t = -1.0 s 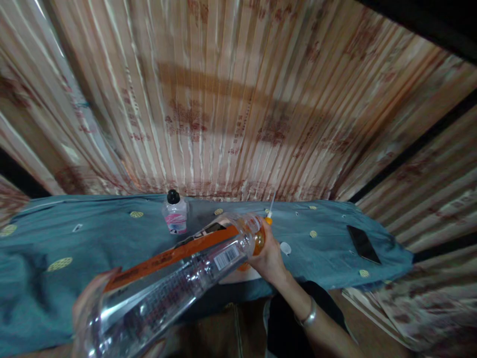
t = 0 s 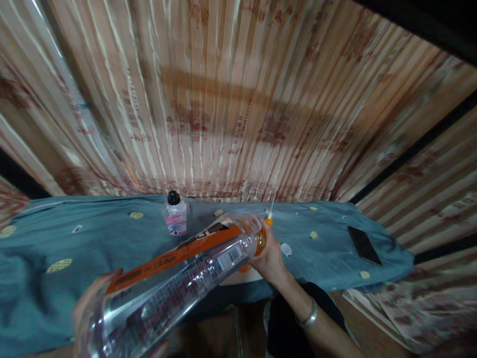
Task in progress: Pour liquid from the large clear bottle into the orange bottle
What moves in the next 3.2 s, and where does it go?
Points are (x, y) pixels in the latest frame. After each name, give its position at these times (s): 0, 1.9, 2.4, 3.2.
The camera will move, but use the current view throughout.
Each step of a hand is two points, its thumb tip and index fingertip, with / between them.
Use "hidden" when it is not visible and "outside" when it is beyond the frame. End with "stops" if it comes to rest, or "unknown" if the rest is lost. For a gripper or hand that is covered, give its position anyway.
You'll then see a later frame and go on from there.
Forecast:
left hand: (159, 329)/(109, 275) (167, 322)/(114, 272) stops

